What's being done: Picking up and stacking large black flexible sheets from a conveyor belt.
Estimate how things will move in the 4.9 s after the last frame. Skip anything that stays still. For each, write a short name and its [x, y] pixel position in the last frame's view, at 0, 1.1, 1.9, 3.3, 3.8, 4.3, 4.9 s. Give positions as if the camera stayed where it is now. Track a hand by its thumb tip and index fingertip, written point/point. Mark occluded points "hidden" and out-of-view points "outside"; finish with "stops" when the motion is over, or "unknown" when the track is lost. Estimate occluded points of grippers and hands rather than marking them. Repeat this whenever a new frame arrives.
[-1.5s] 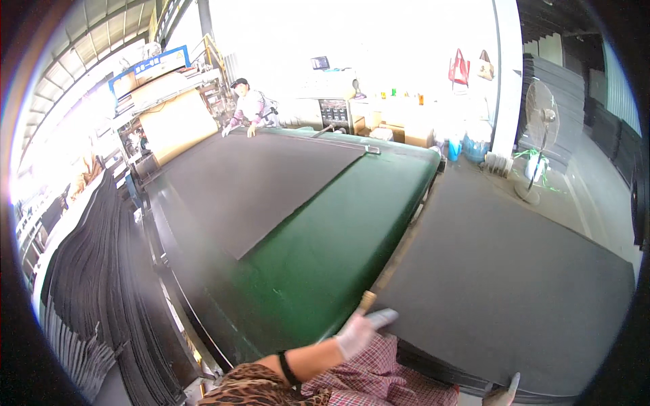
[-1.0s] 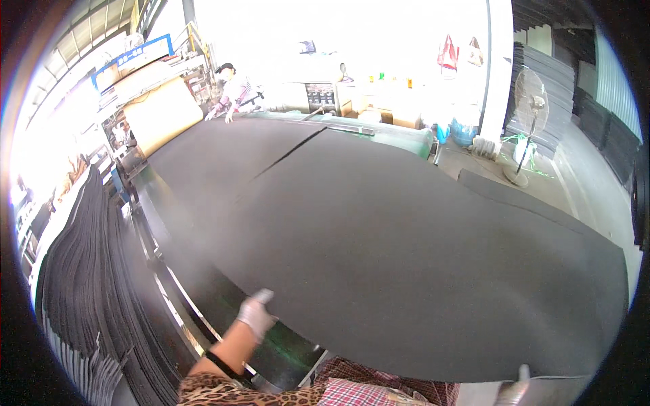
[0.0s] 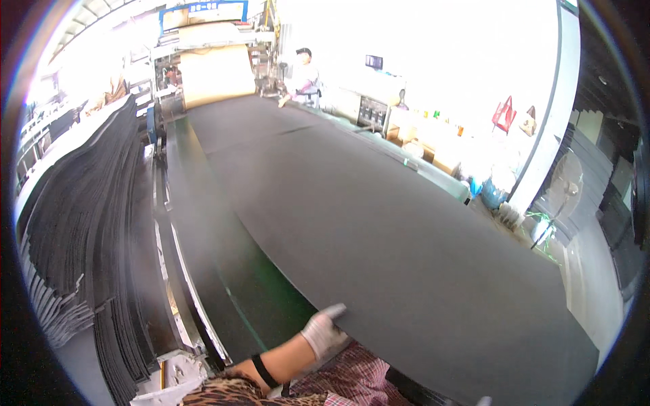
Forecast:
large black flexible sheet: [376, 239] [371, 240] [237, 121] [237, 121] [237, 121] [237, 121] hidden
large black flexible sheet: [579, 355] [579, 355] [536, 333] [445, 296] [403, 254] [408, 265] [341, 222]
left hand: [342, 307]/[350, 306] [273, 286]/[275, 286] [445, 351]/[446, 349] [348, 330]/[357, 331] [366, 318]/[377, 319] [378, 338]/[385, 345] [304, 314]/[306, 308]
right hand: [481, 395]/[473, 385] [426, 388]/[441, 373] outside outside/[509, 403] [445, 376]/[448, 359] [425, 366]/[414, 351] [432, 391]/[442, 378]

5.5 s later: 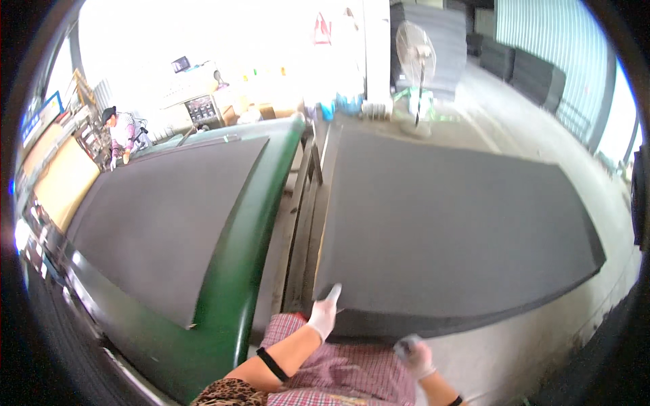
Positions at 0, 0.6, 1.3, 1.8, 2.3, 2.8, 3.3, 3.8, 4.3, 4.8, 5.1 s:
large black flexible sheet: [447, 223] [418, 226] [184, 304] [191, 268] [300, 249] [265, 260] [204, 234] [90, 218] stops
large black flexible sheet: hidden hidden [528, 281] [528, 281] [528, 281] [528, 281] [528, 281] [462, 252] [452, 244] [201, 306] [225, 283]
left hand: [341, 289]/[337, 287] [304, 300]/[306, 286] [205, 345]/[219, 342] [203, 317]/[213, 308] [240, 322]/[243, 317] [245, 337]/[250, 337] [178, 339]/[181, 334] [340, 304]/[340, 298] [336, 306]/[337, 300] [116, 323]/[128, 317] [254, 366]/[250, 354]
right hand: [406, 342]/[407, 338] [485, 301]/[478, 295] [429, 351]/[427, 340] [432, 310]/[431, 293] outside/[246, 388] outside [371, 330]/[372, 313] [376, 342]/[374, 328] [491, 299]/[485, 293] [519, 329]/[508, 319] [431, 346]/[439, 330]

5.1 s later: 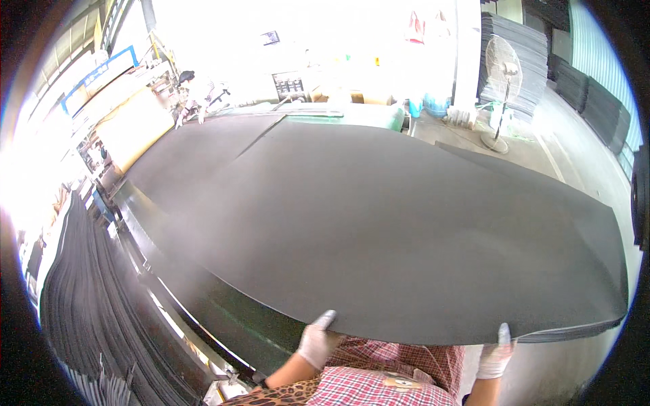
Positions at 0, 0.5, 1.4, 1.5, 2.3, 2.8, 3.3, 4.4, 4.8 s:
large black flexible sheet: [386, 228] [354, 201] [367, 210] [366, 209] [165, 157] stops
large black flexible sheet: [594, 223] [594, 223] [594, 223] [594, 223] [561, 247] [563, 222] [575, 208] [374, 218] [329, 210]
left hand: [340, 328]/[337, 317] [280, 260]/[288, 256] [356, 289]/[364, 293] [324, 283]/[331, 286] [363, 291]/[364, 284] [432, 270]/[427, 267] [408, 264]/[400, 254] [287, 270]/[296, 264] [342, 277]/[358, 275]
right hand: [504, 328]/[509, 318] [522, 267]/[524, 261] [409, 313]/[405, 301] [409, 316]/[415, 297] [461, 308]/[461, 307] [497, 319]/[489, 321] [527, 302]/[518, 298] [545, 305]/[535, 293] [427, 298]/[433, 279]

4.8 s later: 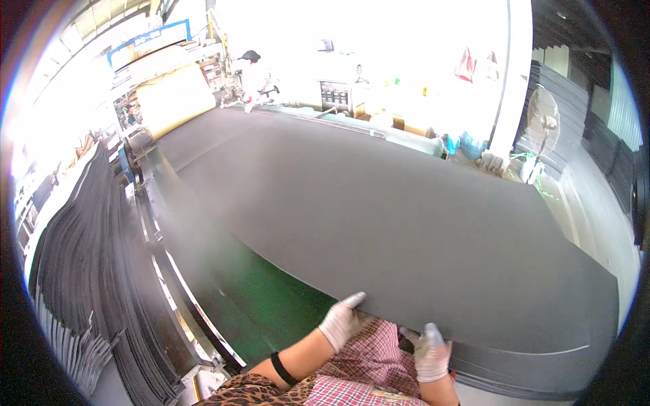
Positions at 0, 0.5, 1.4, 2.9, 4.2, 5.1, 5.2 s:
large black flexible sheet: [376, 228] [393, 226] [236, 140] [236, 140] [236, 140] hidden hidden
large black flexible sheet: [599, 320] [599, 320] [567, 283] [412, 246] [400, 236] [366, 203] [366, 203]
large black flexible sheet: hidden hidden [481, 329] [481, 329] [481, 329] [522, 313] [537, 300]
left hand: [359, 294]/[374, 295] [385, 324]/[389, 319] [432, 316]/[429, 299] [330, 304]/[336, 298] [366, 313]/[373, 317] [338, 300]/[341, 291] [372, 311]/[373, 301]
right hand: [437, 329]/[445, 312] [416, 344]/[421, 329] [520, 308]/[512, 304] [498, 351]/[506, 340] [416, 343]/[411, 334] [489, 357]/[487, 356] [527, 332]/[522, 334]

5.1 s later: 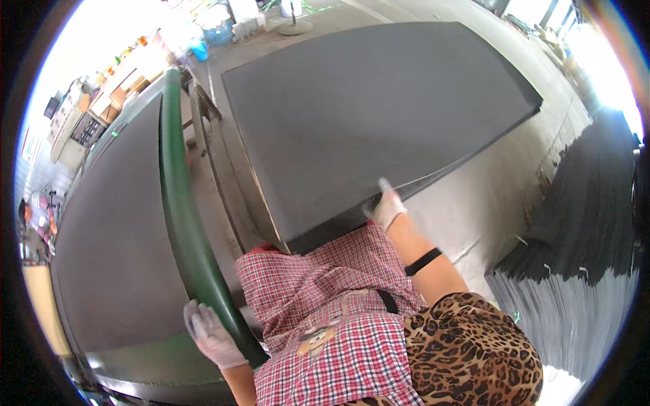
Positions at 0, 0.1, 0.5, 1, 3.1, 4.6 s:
large black flexible sheet: [371, 122] [373, 99] [353, 86] [171, 241] [170, 216] [62, 278]
large black flexible sheet: hidden [330, 197] [330, 197] [330, 197] [330, 197] [315, 99]
left hand: [199, 313]/[195, 300] [220, 294]/[215, 281] [300, 210]/[294, 204] [113, 356]/[116, 341] [208, 313]/[201, 312] [201, 214]/[196, 204]
right hand: [384, 184]/[382, 181] [396, 135]/[392, 140] [393, 178]/[379, 185] [489, 175]/[474, 170] [311, 254]/[307, 245] [436, 150]/[412, 148]

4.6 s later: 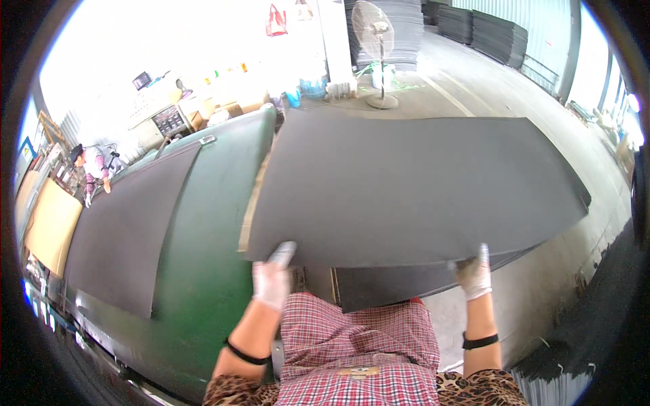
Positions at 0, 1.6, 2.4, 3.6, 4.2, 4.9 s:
large black flexible sheet: [401, 188] [207, 244] [241, 234] [82, 259] stops
large black flexible sheet: [391, 282] [391, 282] [391, 282] [354, 232] [276, 243] [231, 226]
left hand: [289, 249]/[283, 239] [265, 313]/[271, 308] [227, 329]/[216, 320] [148, 296]/[151, 285] [212, 331]/[215, 328] [208, 312]/[210, 303]
right hand: [484, 247]/[465, 243] [320, 299]/[319, 288] [415, 298]/[415, 298] [510, 275]/[499, 272] [465, 259]/[464, 247] [454, 227]/[439, 217]

